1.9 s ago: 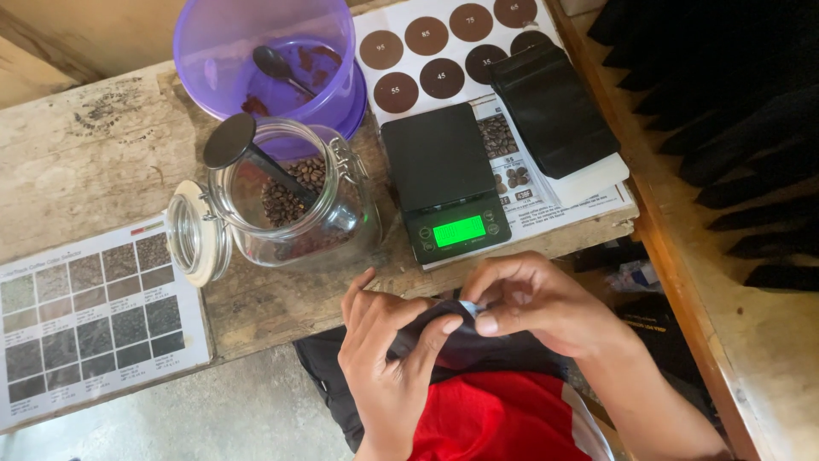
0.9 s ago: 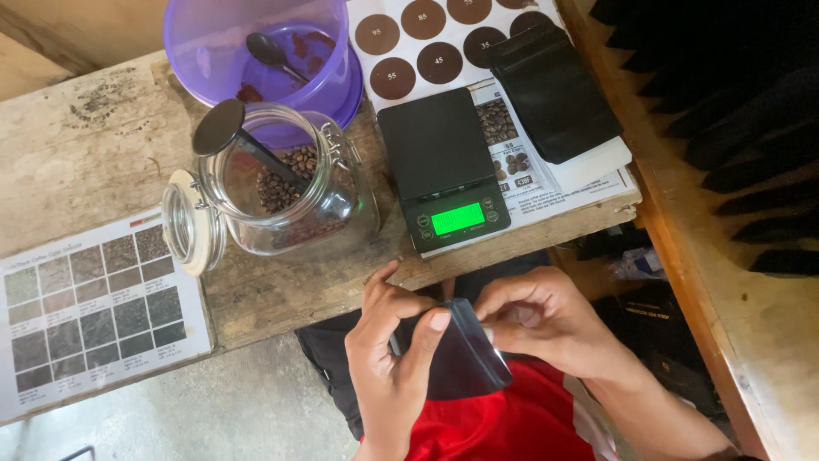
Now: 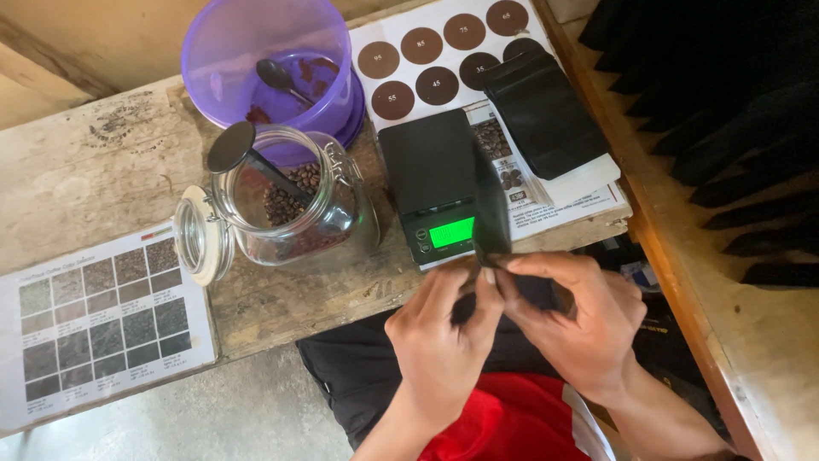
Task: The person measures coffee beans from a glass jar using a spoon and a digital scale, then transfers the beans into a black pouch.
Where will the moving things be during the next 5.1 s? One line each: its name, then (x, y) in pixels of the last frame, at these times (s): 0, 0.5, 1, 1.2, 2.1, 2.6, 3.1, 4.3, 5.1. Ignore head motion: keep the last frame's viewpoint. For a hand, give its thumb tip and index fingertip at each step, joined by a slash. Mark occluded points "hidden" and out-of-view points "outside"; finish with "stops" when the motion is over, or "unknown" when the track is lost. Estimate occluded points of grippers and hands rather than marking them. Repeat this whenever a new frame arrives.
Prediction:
black pouch: (490, 207) (467, 197) (464, 192) (468, 193) (470, 197) (497, 190) (475, 180) (507, 175) (530, 234)
left hand: (483, 272)/(482, 277) (472, 262)/(458, 280) (480, 254)/(460, 267) (475, 257)/(459, 271) (479, 259)/(448, 189) (507, 244)/(466, 225) (505, 240)/(490, 251) (522, 245)/(530, 270) (460, 236)/(441, 208)
right hand: (491, 275)/(521, 256) (485, 267)/(506, 231) (484, 246)/(519, 207) (484, 254)/(513, 207) (486, 253)/(516, 236) (525, 239)/(554, 237) (533, 244)/(525, 241) (574, 256)/(521, 262) (660, 256)/(548, 214)

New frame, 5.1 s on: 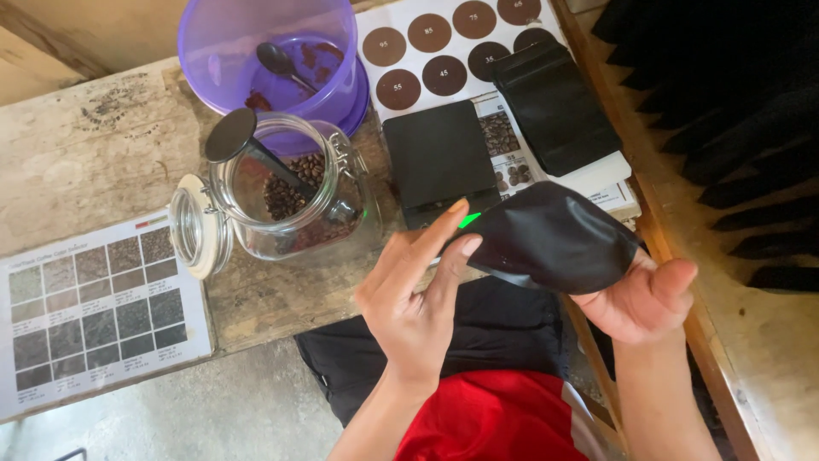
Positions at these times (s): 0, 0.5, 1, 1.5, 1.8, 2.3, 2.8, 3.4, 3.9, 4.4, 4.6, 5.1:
black pouch: (548, 238) (527, 255) (518, 252) (514, 252) (507, 265) (518, 280) (506, 284) (501, 288) (490, 296) (477, 292) (473, 293) (482, 301)
left hand: (475, 240)/(456, 210) (447, 248)/(452, 245) (441, 251)/(435, 238) (444, 249)/(425, 241) (433, 263)/(442, 258) (458, 295)/(464, 285) (427, 282)/(429, 282) (407, 306)/(420, 293) (406, 296)/(410, 301) (397, 298)/(398, 297) (401, 298)/(401, 307) (399, 317)/(409, 312)
right hand: (685, 265)/(563, 216) (680, 274)/(534, 224) (666, 282)/(532, 238) (662, 283)/(526, 248) (655, 285)/(533, 261) (649, 285)/(541, 270) (640, 292)/(541, 278) (593, 324)/(525, 291) (585, 339)/(514, 299) (569, 340)/(499, 302) (563, 344)/(495, 303) (593, 340)/(509, 304)

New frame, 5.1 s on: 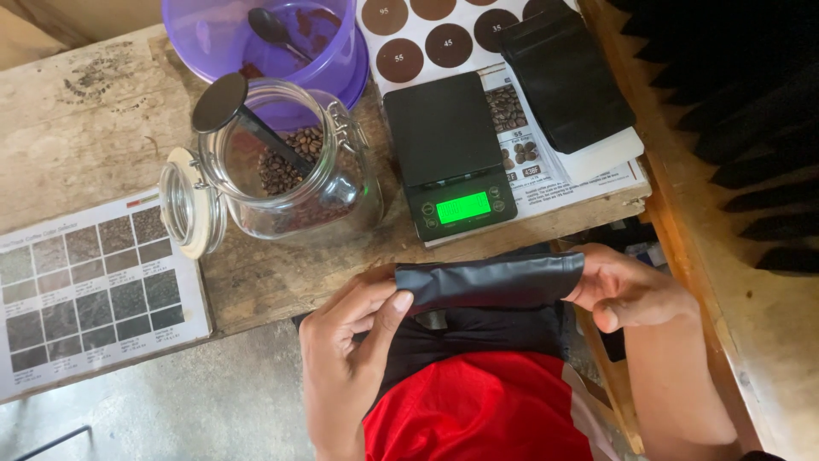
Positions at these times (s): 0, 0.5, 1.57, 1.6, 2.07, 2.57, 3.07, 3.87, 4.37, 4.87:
black pouch: (489, 280) (478, 285) (348, 371) (348, 371) (324, 376) (237, 380) (191, 370) (68, 403) (95, 398) (84, 397)
left hand: (402, 297)/(412, 292) (384, 301)/(393, 297) (234, 437)/(261, 321) (240, 444)/(263, 328) (268, 342)/(263, 270) outside/(260, 287) (265, 414)/(255, 334) (68, 433)/(104, 310) (71, 441)/(131, 309) (61, 422)/(115, 317)
right hand: (607, 321)/(517, 285) (586, 327)/(511, 284) (400, 458)/(423, 410) (399, 460)/(423, 414) outside/(387, 419) outside/(343, 411) outside/(294, 400) (254, 412)/(199, 380) (210, 170)/(101, 108) (228, 147)/(131, 138)

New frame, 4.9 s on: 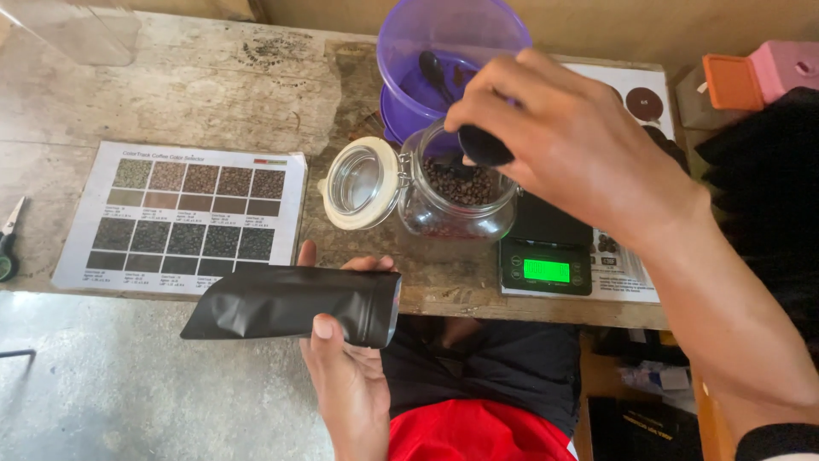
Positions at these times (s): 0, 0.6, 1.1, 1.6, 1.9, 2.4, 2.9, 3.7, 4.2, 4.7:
black pouch: (297, 305) (303, 304) (309, 301) (316, 263) (327, 211) (346, 206) (374, 210) (345, 206) (342, 219) (331, 221)
long black coffee scoop with round tamper end: (476, 154) (476, 168) (489, 148) (512, 132) (519, 125) (521, 116) (487, 134) (446, 235) (484, 138) (503, 146)
left hand: (322, 315)/(308, 249) (324, 321)/(312, 251) (332, 327)/(327, 246) (357, 287)/(317, 207) (370, 208)/(325, 157) (404, 198)/(338, 151) (445, 208)/(359, 152) (297, 222)/(353, 157) (312, 239)/(339, 177) (296, 237)/(320, 178)
right hand: (486, 154)/(461, 126) (447, 191)/(437, 170) (490, 125)/(501, 93) (536, 96)/(549, 72) (555, 91)/(565, 70) (568, 74)/(580, 56) (537, 88)/(553, 69) (499, 263)/(558, 286) (547, 101)/(571, 66) (505, 151)/(521, 81)

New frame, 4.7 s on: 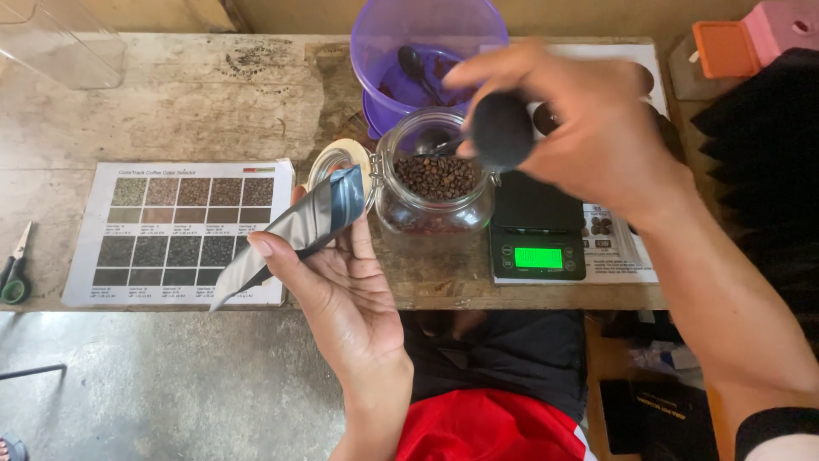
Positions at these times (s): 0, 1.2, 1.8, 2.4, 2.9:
black pouch: (297, 230) (297, 232) (324, 217) stops
long black coffee scoop with round tamper end: (471, 141) (475, 144) (492, 124) (512, 102) (495, 115)
left hand: (258, 250)/(286, 189) (271, 250)/(298, 182) (331, 215)/(318, 167) (359, 208)/(314, 165) (382, 208)/(312, 163)
right hand: (460, 148)/(463, 80) (469, 116)/(482, 75) (507, 90)/(524, 69) (538, 66)/(554, 44) (512, 76)/(537, 57)

